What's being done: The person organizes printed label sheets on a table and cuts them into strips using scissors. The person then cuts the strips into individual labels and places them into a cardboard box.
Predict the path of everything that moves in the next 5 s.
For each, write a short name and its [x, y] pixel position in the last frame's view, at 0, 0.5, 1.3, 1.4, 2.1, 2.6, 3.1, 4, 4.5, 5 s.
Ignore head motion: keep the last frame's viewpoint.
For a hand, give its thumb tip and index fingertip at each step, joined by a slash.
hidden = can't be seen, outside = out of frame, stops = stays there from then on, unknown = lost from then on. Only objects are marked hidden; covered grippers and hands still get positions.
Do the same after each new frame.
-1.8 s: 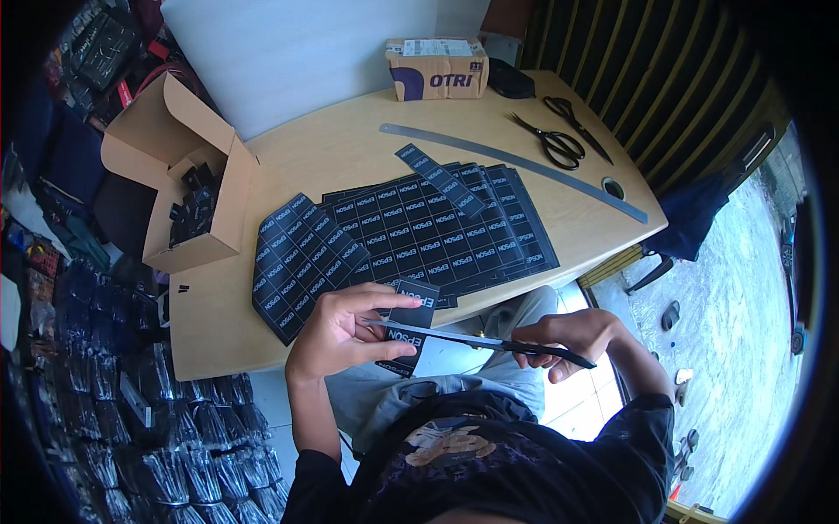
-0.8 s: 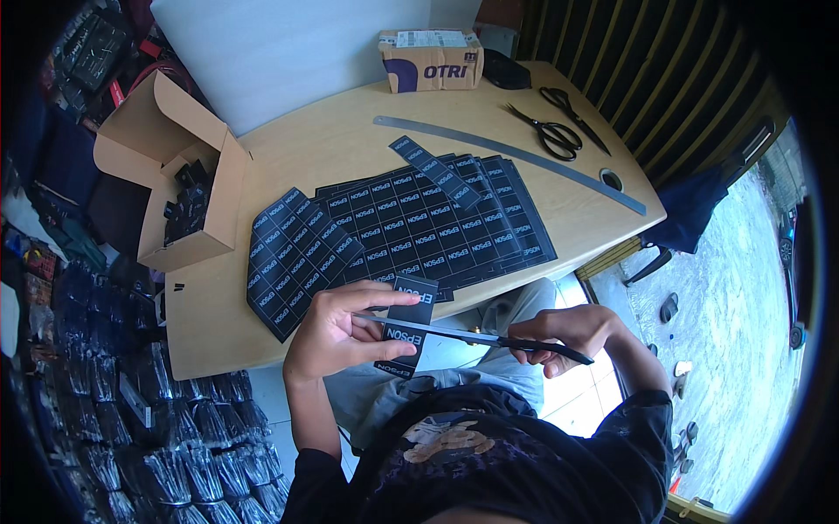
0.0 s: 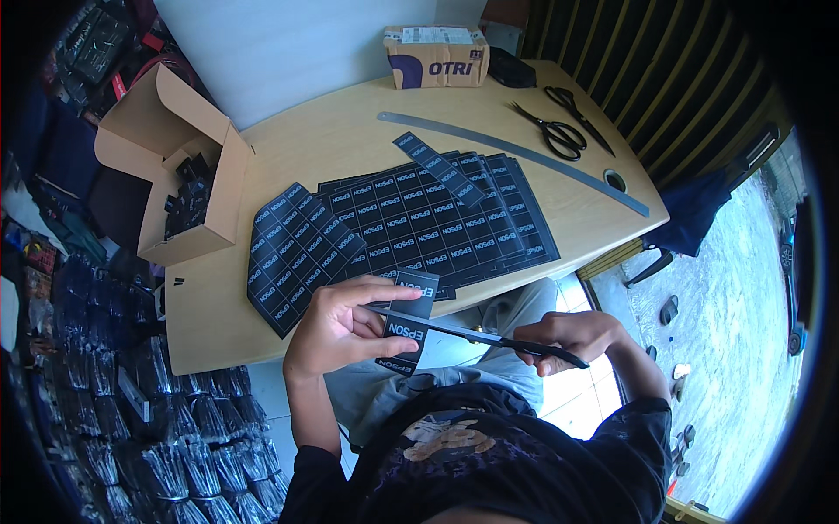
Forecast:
large black-handled scissors: [481, 337] [479, 337] [542, 318] [547, 324] [530, 306] [535, 305] [579, 237] [476, 233] [476, 291] [467, 320]
black EPSON label strip: [408, 325] [411, 325] [408, 216] [403, 197] [243, 190] [222, 202] [468, 269] [357, 278] [343, 297] [361, 330]
left hand: [411, 345]/[414, 293] [410, 348]/[415, 293] [407, 182]/[404, 166] [403, 166]/[399, 152] [212, 171]/[201, 164] [213, 174]/[199, 161] [471, 259]/[457, 215] [365, 289]/[342, 246] [353, 298]/[337, 259] [363, 343]/[361, 293]
right hand: [543, 377]/[535, 363] [539, 379]/[536, 365] [548, 367]/[558, 357] [548, 368]/[558, 359] [537, 353]/[546, 347] [539, 354]/[548, 349] [501, 316]/[529, 289] [496, 345]/[496, 291] [528, 363]/[518, 321] [522, 368]/[517, 336]

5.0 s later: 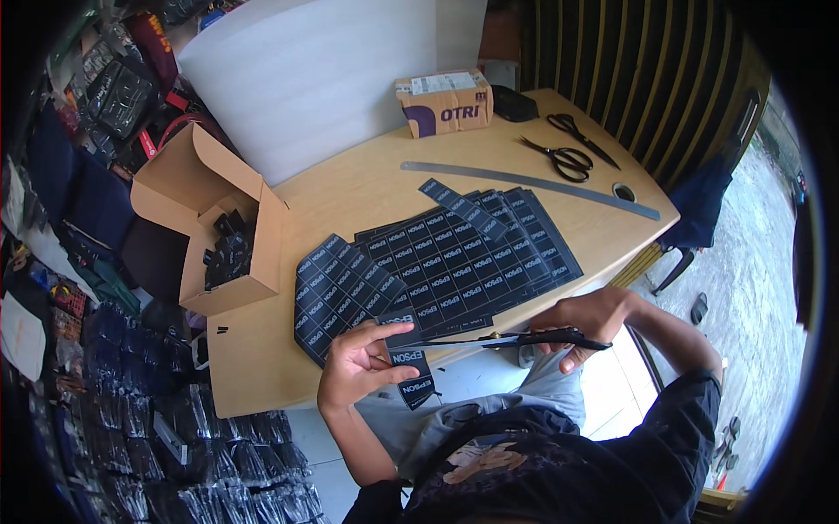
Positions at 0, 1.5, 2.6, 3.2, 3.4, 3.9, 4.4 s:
large black-handled scissors: [505, 341] [514, 350] [528, 337] [554, 317] [548, 312] [518, 294] [499, 219]
black EPSON label strip: [409, 359] [437, 367] [401, 351] [260, 271] [257, 265] [298, 232] [450, 302]
left hand: [412, 371]/[407, 326] [440, 378]/[446, 330] [400, 343]/[397, 297] [244, 251]/[220, 229] [241, 258]/[227, 247] [298, 236]/[274, 195] [457, 311]/[426, 249]
right hand: [559, 375]/[551, 349] [561, 376]/[560, 357] [580, 365]/[584, 351] [580, 364]/[588, 349] [575, 365]/[582, 348] [530, 363]/[541, 340] [461, 315]/[484, 294]

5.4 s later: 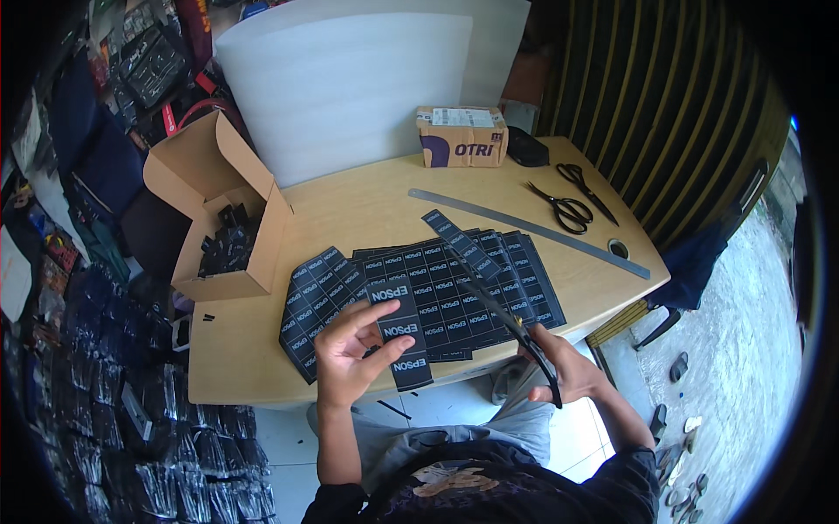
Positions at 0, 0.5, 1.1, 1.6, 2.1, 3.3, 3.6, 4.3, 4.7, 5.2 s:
large black-handled scissors: [514, 327] [508, 373] [507, 377] [506, 378] [503, 378] [538, 369] [535, 369] [470, 267] [482, 262] [502, 349]
black EPSON label strip: [401, 333] [412, 369] [431, 379] [435, 381] [435, 382] [254, 249] [243, 250] [435, 343] [438, 338] [404, 329]
left hand: [407, 342]/[395, 304] [415, 377]/[423, 337] [430, 387]/[442, 345] [434, 389]/[445, 347] [435, 391]/[445, 345] [253, 243]/[248, 227] [241, 250]/[230, 229] [434, 337]/[415, 292] [436, 347]/[434, 322] [409, 340]/[399, 299]
right hand: [523, 400]/[531, 357] [557, 415]/[540, 395] [557, 415]/[542, 397] [556, 412]/[543, 399] [549, 411]/[546, 400] [553, 413]/[565, 397] [548, 413]/[559, 397] [449, 357]/[465, 335] [457, 347]/[472, 330] [539, 403]/[521, 380]

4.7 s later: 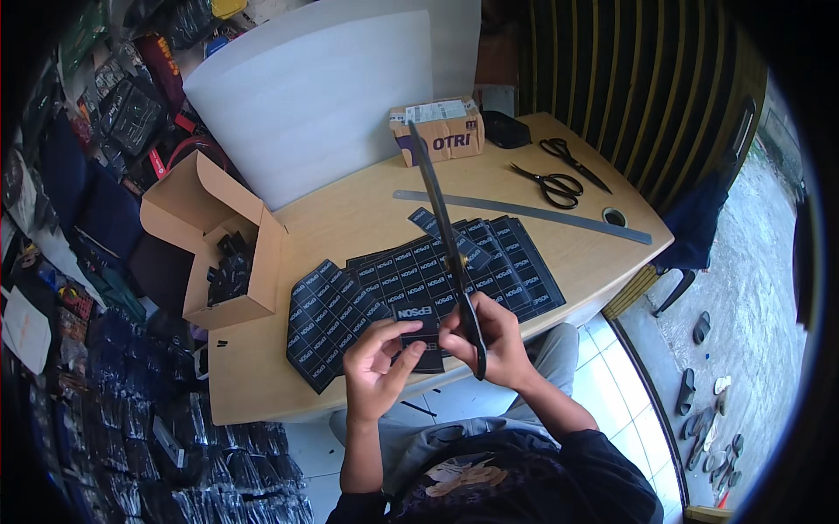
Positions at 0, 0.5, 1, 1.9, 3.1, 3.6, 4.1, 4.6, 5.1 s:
large black-handled scissors: [454, 257] [495, 340] [502, 376] [501, 377] [520, 364] [540, 361] [553, 351] [557, 329] [556, 326]
black EPSON label strip: [421, 338] [388, 333] [427, 366] [435, 367] [340, 310] [236, 270] hidden hidden hidden
left hand: [422, 347]/[415, 323] [395, 343]/[378, 305] [428, 383]/[431, 338] [438, 384]/[441, 340] [344, 315]/[337, 292] [246, 271]/[235, 273] [247, 253]/[237, 253] [253, 264]/[243, 253] [475, 275]/[455, 247]
right hand: [438, 345]/[454, 326] [535, 392]/[521, 368] [553, 410]/[542, 393] [547, 408]/[546, 394] [553, 400]/[563, 386] [556, 398]/[570, 386] [565, 395]/[573, 391] [575, 379]/[580, 382] [544, 381]/[554, 375]

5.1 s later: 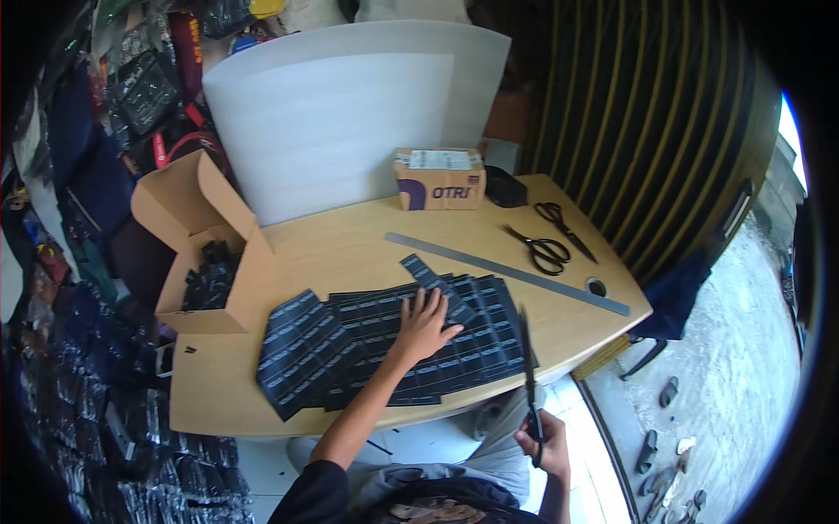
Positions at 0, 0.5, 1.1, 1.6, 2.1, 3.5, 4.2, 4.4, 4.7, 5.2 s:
large black-handled scissors: [531, 386] [472, 384] [464, 293] [483, 321] [484, 323] [477, 426] stops
black EPSON label strip: [435, 288] [423, 351] [406, 381] [426, 398] [407, 395] [408, 425] [407, 429] [407, 431] stops
black EPSON label sheet: [409, 334] [404, 346] [408, 313] [413, 319] stops
left hand: [458, 327]/[442, 296] [434, 366]/[422, 362] [417, 383]/[393, 374] [457, 418]/[423, 373] [414, 403]/[405, 375] [405, 437]/[414, 376] stops
right hand: [513, 437]/[522, 432] [466, 427]/[476, 412] [452, 342]/[465, 339] [444, 389]/[461, 379] [469, 413]/[485, 386] [534, 468]/[517, 444] [533, 471]/[519, 443] [532, 470]/[518, 444] [529, 468]/[521, 445] [524, 465]/[523, 447]

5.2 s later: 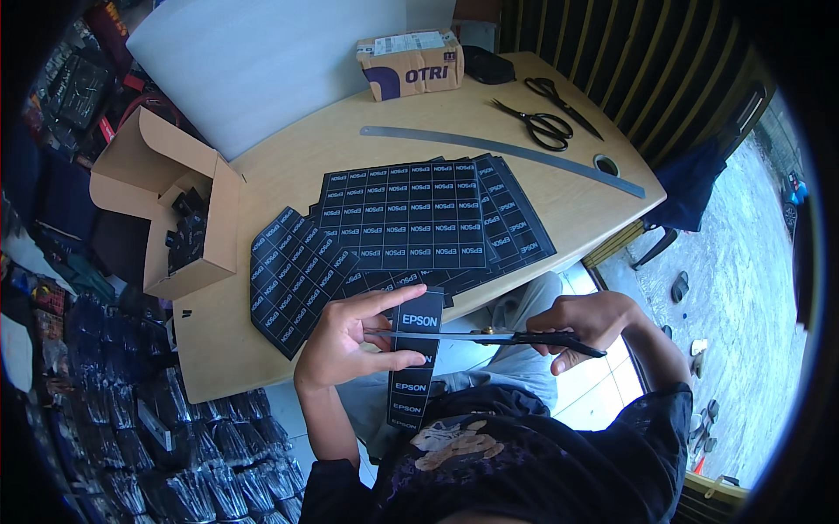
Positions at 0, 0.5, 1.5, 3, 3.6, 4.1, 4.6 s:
large black-handled scissors: [493, 338] [494, 338] [529, 316] [515, 217] [502, 324] [501, 334] [493, 333]
black EPSON label strip: [414, 358] [416, 349] [228, 250] [393, 305] [363, 316] [396, 338] [403, 342]
left hand: [416, 363]/[418, 287] [418, 361]/[421, 288] [202, 233]/[194, 223] [394, 289]/[375, 252] [377, 311]/[353, 250] [401, 343]/[405, 284] [413, 346]/[418, 284]
right hand: [555, 378]/[548, 352] [549, 373]/[552, 355] [555, 358]/[565, 340] [489, 325]/[506, 288] [546, 387]/[532, 330] [565, 381]/[532, 353] [560, 378]/[531, 354]

